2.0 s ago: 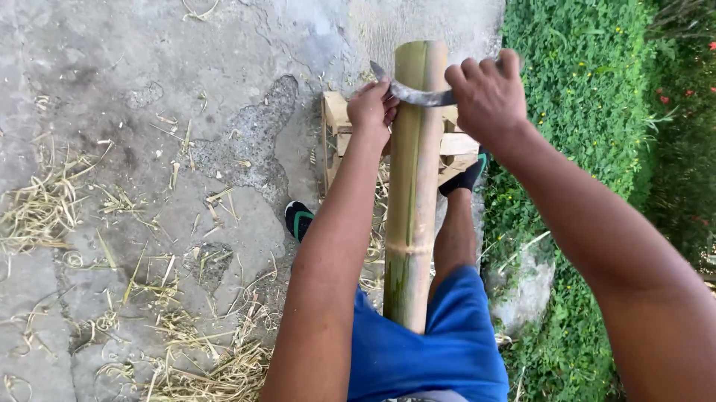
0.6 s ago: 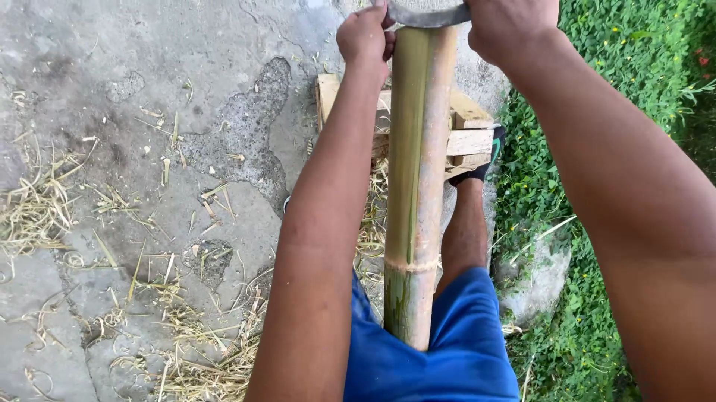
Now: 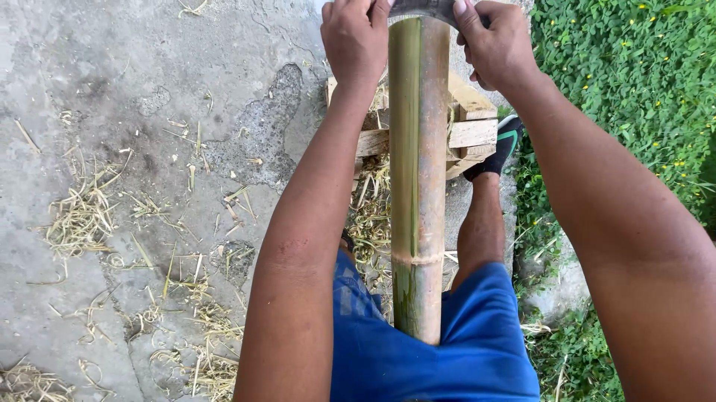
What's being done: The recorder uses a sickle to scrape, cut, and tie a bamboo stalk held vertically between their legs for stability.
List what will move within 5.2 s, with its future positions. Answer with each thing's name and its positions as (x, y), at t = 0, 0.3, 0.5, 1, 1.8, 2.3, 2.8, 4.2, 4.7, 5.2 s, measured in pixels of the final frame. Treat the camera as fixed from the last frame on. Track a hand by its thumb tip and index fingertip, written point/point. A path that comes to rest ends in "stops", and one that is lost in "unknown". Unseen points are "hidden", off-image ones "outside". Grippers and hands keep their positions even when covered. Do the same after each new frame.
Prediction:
curved metal sickle: (431, 6) (431, 15) (433, 20) (426, 100) (426, 289) (439, 262) hidden (440, 389) (441, 174) (430, 22)
left hand: outside/(376, 7) (388, 7)/(374, 11) (386, 8)/(372, 17) (388, 96)/(374, 106) (395, 288)/(382, 294) (400, 268)/(392, 270) (374, 67)/(364, 75) (409, 379)/(399, 378) (399, 177)/(390, 177) (391, 22)/(379, 24)
right hand: (457, 4)/(461, 40) (458, 14)/(462, 49) (459, 19)/(462, 45) (444, 106)/(464, 125) (447, 290)/(464, 289) (464, 266)/(481, 265) (465, 84)/(476, 78) (467, 387)/(480, 386) (468, 179)/(476, 188) (451, 26)/(463, 63)

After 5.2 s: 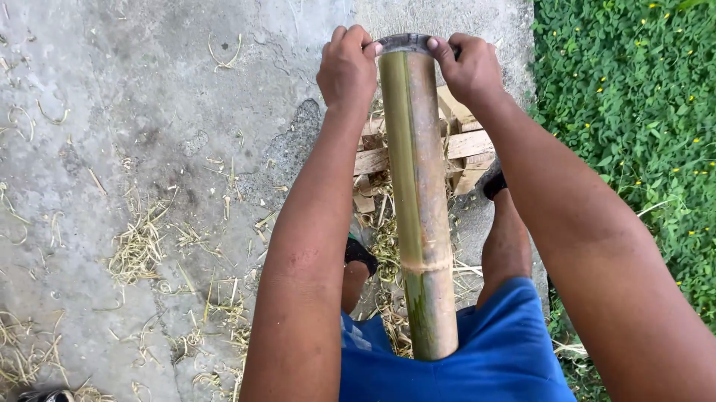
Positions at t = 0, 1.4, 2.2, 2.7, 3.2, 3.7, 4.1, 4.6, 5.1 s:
curved metal sickle: (412, 42) (424, 210) (435, 311) (431, 366) (425, 185) (413, 77) (416, 105) (413, 179) (414, 264)
left hand: (379, 48)/(369, 52) (388, 215)/(376, 218) (401, 315)/(390, 315) (394, 362)/(388, 362) (390, 192)/(381, 194) (376, 76)/(367, 81) (380, 106)/(368, 112) (378, 183)/(367, 185) (380, 268)/(370, 271)
right hand: (429, 43)/(448, 70) (435, 214)/(454, 216) (449, 319)/(464, 320) (447, 363)/(461, 364) (442, 187)/(454, 191) (430, 78)/(442, 101) (432, 107)/(445, 126) (426, 183)/(442, 189) (428, 269)/(444, 273)

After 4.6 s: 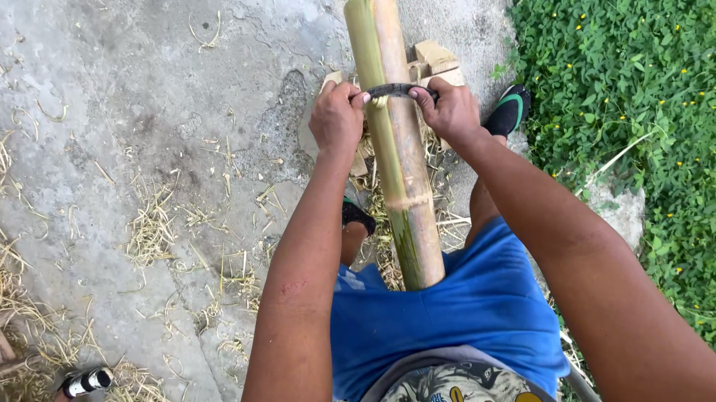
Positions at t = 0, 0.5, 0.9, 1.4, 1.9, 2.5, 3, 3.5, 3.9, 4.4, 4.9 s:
curved metal sickle: (398, 89) (407, 173) (422, 247) (400, 115) outside (390, 30) (395, 105) (408, 189) (421, 271) (393, 96) (399, 121)
left hand: (365, 98)/(355, 101) (376, 179)/(367, 183) (390, 242)/(385, 245) (363, 118)/(356, 121) outside (356, 33)/(343, 37) (360, 109)/(350, 111) (374, 194)/(364, 198) (388, 271)/(382, 272) (357, 103)/(348, 107) outside/(317, 8)
right hand: (410, 92)/(429, 99) (421, 176)/(438, 181) (439, 248)/(447, 254) (417, 115)/(428, 126) outside/(412, 2) (403, 34)/(421, 53) (408, 105)/(423, 114) (422, 192)/(439, 194) (438, 264)/(450, 269) (410, 95)/(427, 108) (411, 9)/(424, 17)

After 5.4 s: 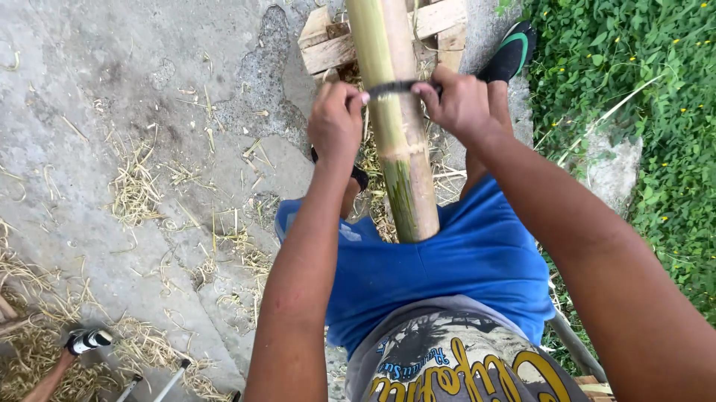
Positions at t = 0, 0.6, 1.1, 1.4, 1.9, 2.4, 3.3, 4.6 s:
curved metal sickle: (401, 86) (426, 194) outside outside outside outside outside outside
left hand: (363, 92)/(356, 98) (389, 198)/(383, 195) outside outside outside outside outside outside
right hand: (414, 82)/(439, 89) (447, 203)/(458, 192) outside outside outside outside outside outside

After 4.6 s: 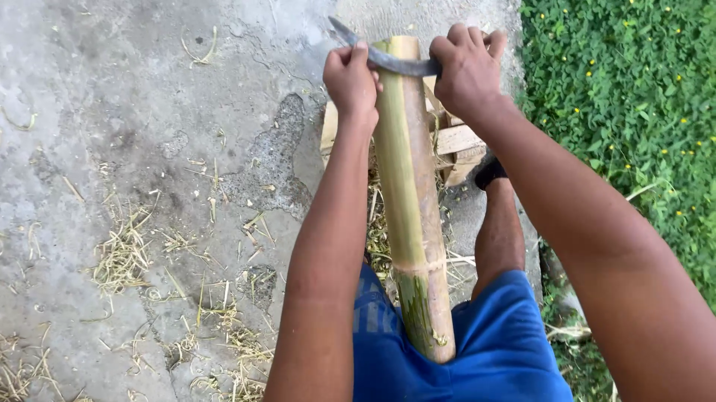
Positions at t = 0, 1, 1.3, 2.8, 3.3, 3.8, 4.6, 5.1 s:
curved metal sickle: (405, 68) (413, 84) (415, 31) (431, 29) (424, 67) (420, 126) (450, 254) (453, 330)
left hand: (362, 46)/(362, 56) (370, 62)/(373, 74) (365, 17)/(372, 25) (406, 16)/(396, 19) (393, 62)/(386, 63) (391, 127)/(383, 128) (425, 257)/(416, 257) (424, 335)/(418, 335)
right hand: (443, 63)/(436, 63) (454, 67)/(455, 74) (458, 22)/(453, 27) (448, 31)/(444, 63) (438, 71)/(442, 93) (433, 129)/(445, 142) (459, 256)/(474, 262) (467, 326)/(478, 325)

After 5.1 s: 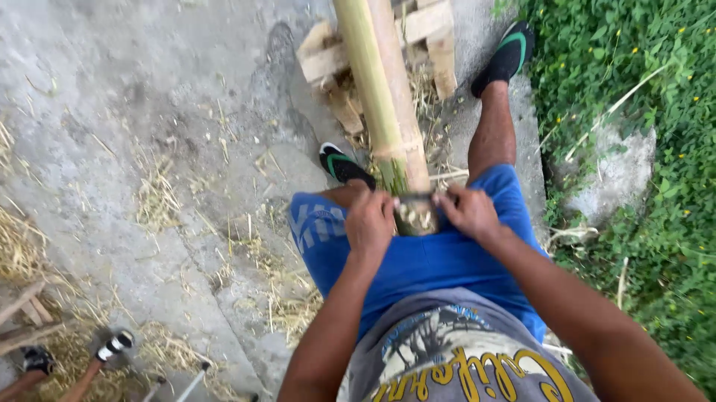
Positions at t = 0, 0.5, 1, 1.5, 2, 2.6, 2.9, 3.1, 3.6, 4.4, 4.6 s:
curved metal sickle: (421, 198) (395, 100) (423, 168) (409, 106) (432, 165) (404, 128) (423, 181) (413, 130) (411, 137) (404, 110) (418, 156)
left hand: (392, 199)/(386, 199) (369, 108)/(360, 113) (397, 174)/(390, 177) (382, 115)/(372, 118) (402, 170)/(397, 174) (381, 135)/(374, 143) (396, 186)/(389, 192) (386, 139)/(379, 144) (383, 147)/(377, 153) (379, 116)/(369, 120) (389, 161)/(381, 168)
right hand: (435, 195)/(449, 197) (408, 102)/(431, 106) (436, 165)/(457, 164) (423, 108)/(445, 109) (446, 165)/(466, 167) (416, 131)/(442, 131) (435, 177)/(456, 174) (427, 131)/(450, 133) (425, 138)/(447, 139) (417, 108)/(441, 111) (429, 154)/(451, 154)

